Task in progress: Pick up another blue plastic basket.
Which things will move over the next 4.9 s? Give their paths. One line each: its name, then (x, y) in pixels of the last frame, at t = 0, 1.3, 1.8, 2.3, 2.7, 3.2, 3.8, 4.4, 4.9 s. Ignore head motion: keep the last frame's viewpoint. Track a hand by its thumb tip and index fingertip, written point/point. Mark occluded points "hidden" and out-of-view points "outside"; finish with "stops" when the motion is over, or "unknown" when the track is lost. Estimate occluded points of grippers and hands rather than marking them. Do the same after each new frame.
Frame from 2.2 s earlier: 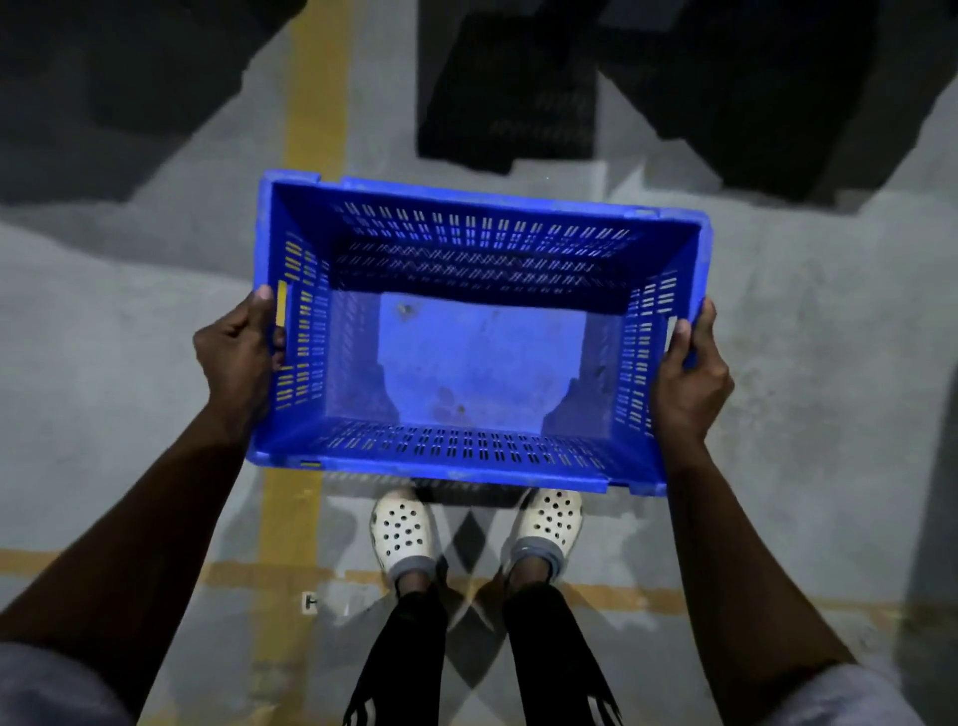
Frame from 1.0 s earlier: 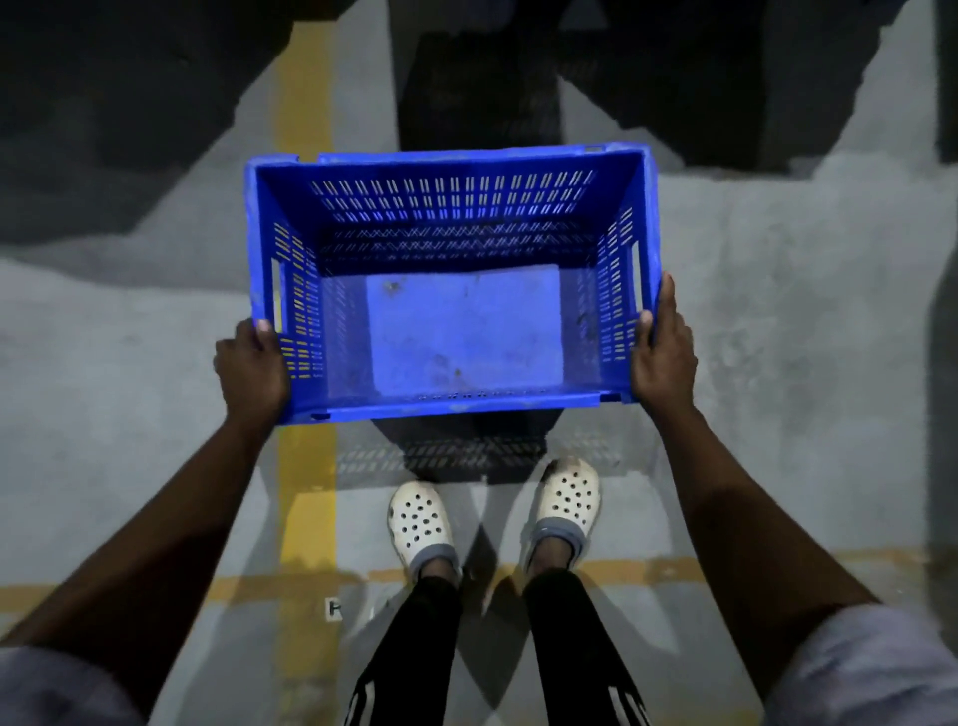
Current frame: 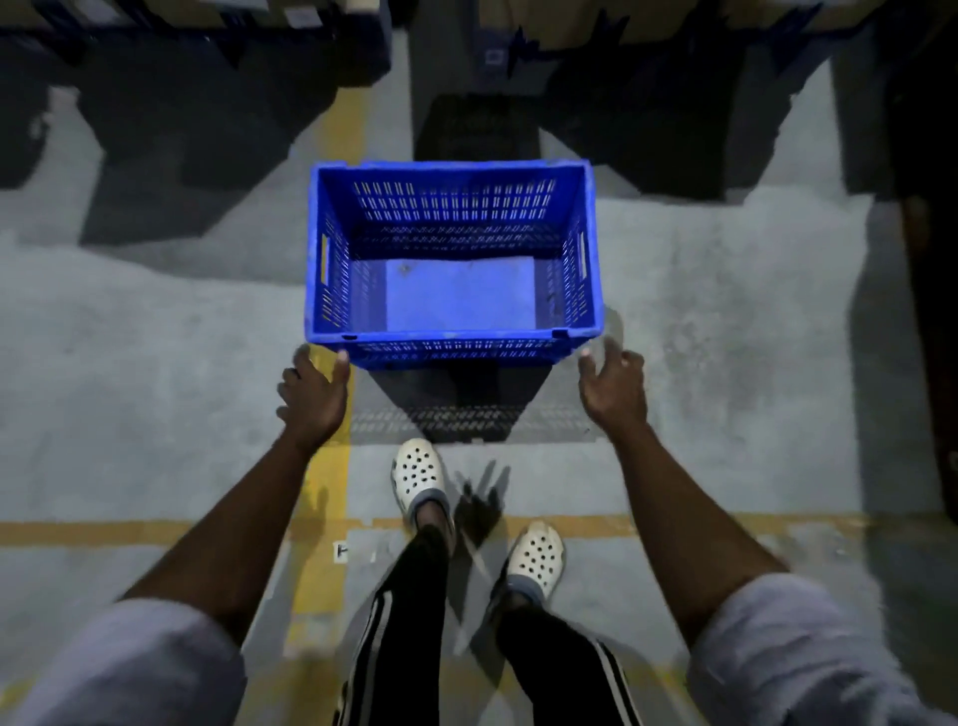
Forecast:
left hand: (342, 349)/(308, 349) (106, 725)/(103, 707) outside outside outside outside outside outside outside
right hand: (584, 349)/(607, 342) (220, 662)/(215, 577) outside outside outside outside outside outside outside

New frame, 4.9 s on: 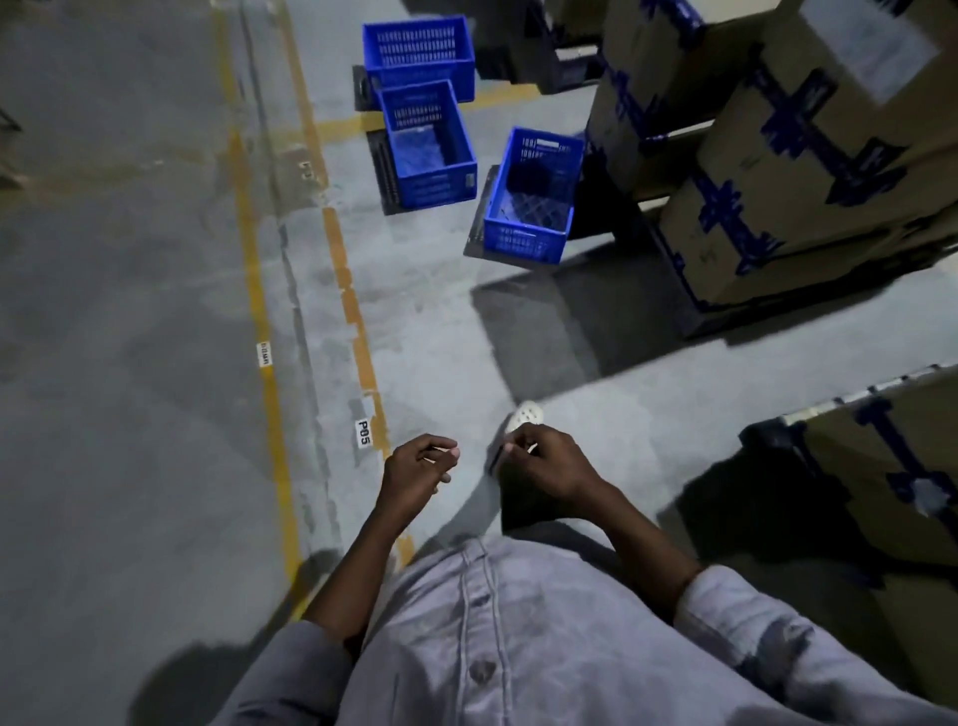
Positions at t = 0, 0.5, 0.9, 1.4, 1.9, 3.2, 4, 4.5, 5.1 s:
blue plastic basket with lattice bottom: (428, 144) (428, 144) (428, 144) (428, 144) (428, 144) (428, 144) (430, 151) (409, 121) (365, 16)
left hand: (455, 445)/(455, 444) (412, 236)/(412, 234) (360, 153)/(360, 149) (337, 55)/(338, 54) outside (404, 114)/(410, 105) (424, 106)/(422, 103) (408, 63)/(400, 77) outside
right hand: (510, 442)/(512, 448) (455, 207)/(458, 214) (409, 136)/(414, 145) (372, 45)/(376, 54) outside (428, 161)/(437, 171) (448, 180)/(454, 189) (433, 155)/(427, 166) (380, 44)/(391, 67)

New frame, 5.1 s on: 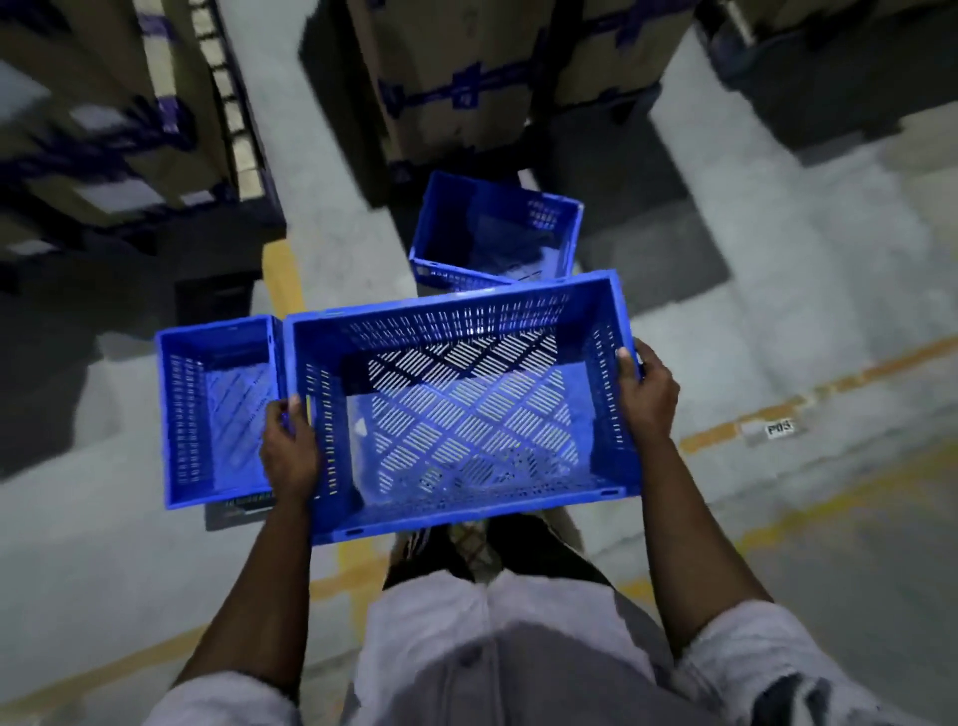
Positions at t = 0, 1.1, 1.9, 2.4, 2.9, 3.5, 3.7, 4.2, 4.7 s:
blue plastic basket with lattice bottom: (464, 407) (727, 489) outside outside outside outside outside outside outside
left hand: (292, 392)/(298, 410) (635, 263)/(633, 239) (932, 264)/(896, 240) outside outside outside outside outside outside
right hand: (627, 343)/(634, 335) outside outside outside outside outside outside outside outside

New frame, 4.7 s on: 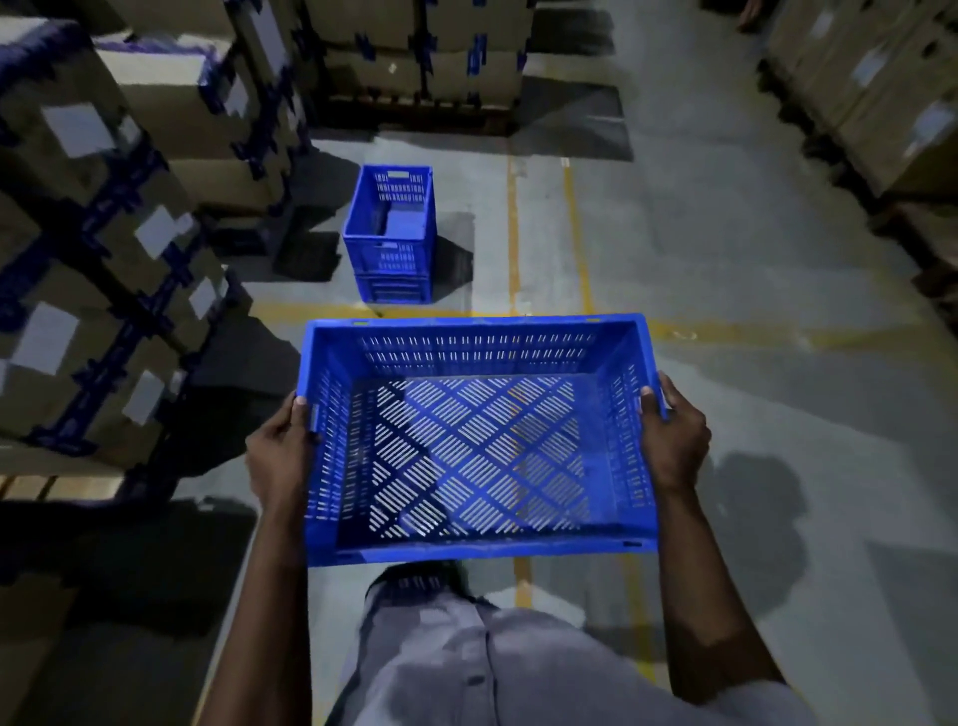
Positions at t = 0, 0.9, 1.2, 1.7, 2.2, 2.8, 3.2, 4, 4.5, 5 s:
blue plastic basket with lattice bottom: (481, 440) (474, 171) (449, 130) (418, 86) (418, 76) (406, 105) (390, 161) (381, 172) stops
left hand: (292, 392)/(285, 391) (355, 158)/(346, 177) (340, 117)/(331, 135) (326, 91)/(318, 115) (362, 107)/(364, 138) (366, 137)/(362, 162) (378, 199)/(378, 220) (366, 210)/(369, 231) (358, 213)/(355, 231) (361, 217)/(359, 235)
right hand: (648, 387)/(663, 373) (569, 126)/(578, 122) (529, 95)/(536, 91) (471, 42)/(474, 41) (424, 15)/(420, 17) (395, 62)/(387, 58) (372, 125)/(363, 119) (370, 134)/(362, 133) stops

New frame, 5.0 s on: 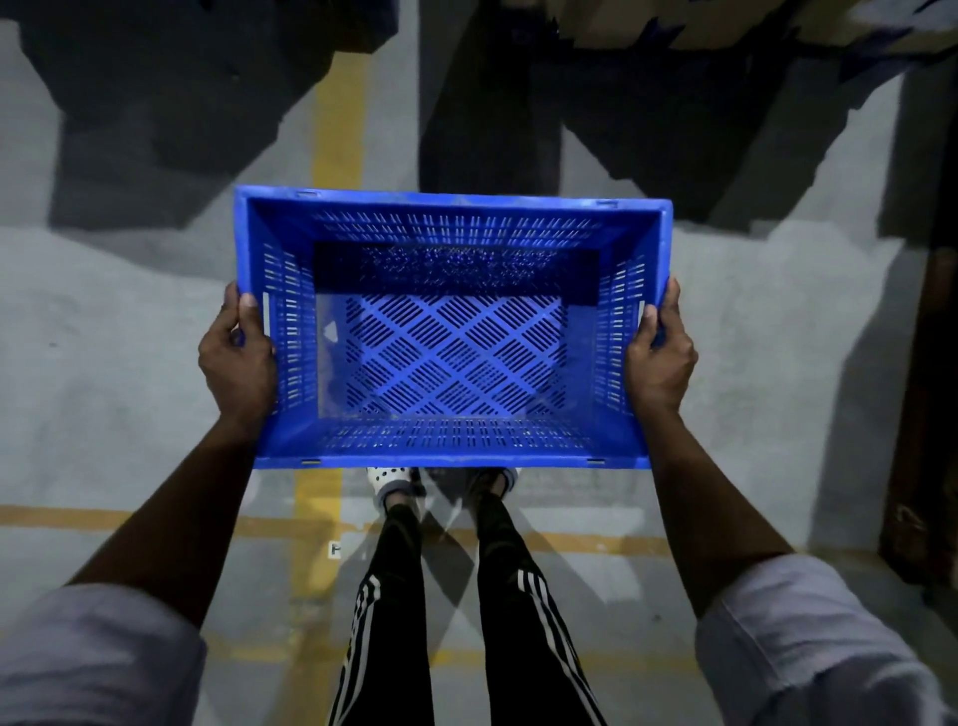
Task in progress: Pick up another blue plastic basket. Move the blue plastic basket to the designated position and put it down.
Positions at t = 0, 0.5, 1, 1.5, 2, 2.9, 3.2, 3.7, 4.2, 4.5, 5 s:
left hand: (245, 291)/(241, 283) (245, 286)/(228, 265) (419, 436)/(389, 389) (404, 418)/(374, 364) (475, 444)/(461, 400) (393, 393)/(365, 343) (341, 377)/(274, 313) (342, 419)/(296, 324) (345, 554)/(297, 468) (302, 604)/(246, 526) outside
right hand: (654, 301)/(677, 271) (654, 302)/(679, 269) (557, 422)/(574, 386) (542, 404)/(562, 361) (497, 260)/(509, 178) (569, 320)/(631, 243) (589, 397)/(663, 324) (573, 407)/(660, 321) (532, 490)/(549, 407) (388, 558)/(358, 477) (0, 656)/(14, 613)

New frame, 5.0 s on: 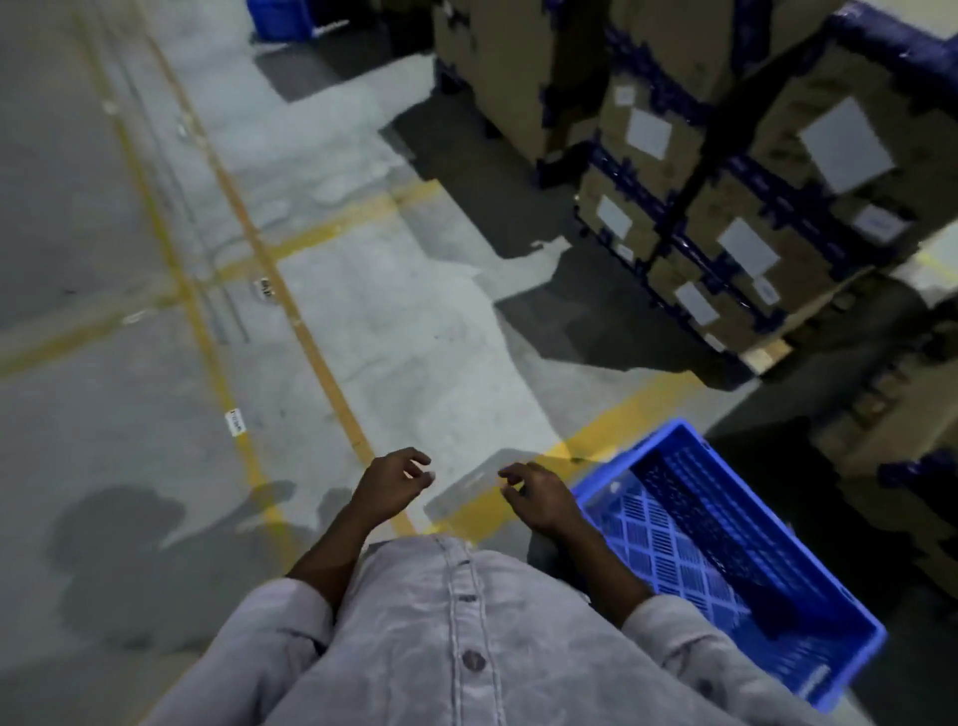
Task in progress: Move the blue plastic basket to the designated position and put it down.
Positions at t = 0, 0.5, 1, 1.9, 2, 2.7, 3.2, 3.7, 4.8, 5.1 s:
left hand: (435, 472)/(431, 464) (371, 398)/(372, 394) (313, 267)/(315, 260) (206, 68)/(206, 65) (201, 55)/(202, 52) outside outside outside outside outside
right hand: (505, 486)/(504, 474) (415, 370)/(412, 369) (348, 202)/(350, 210) (243, 35)/(237, 36) (232, 17)/(227, 20) outside outside outside outside outside

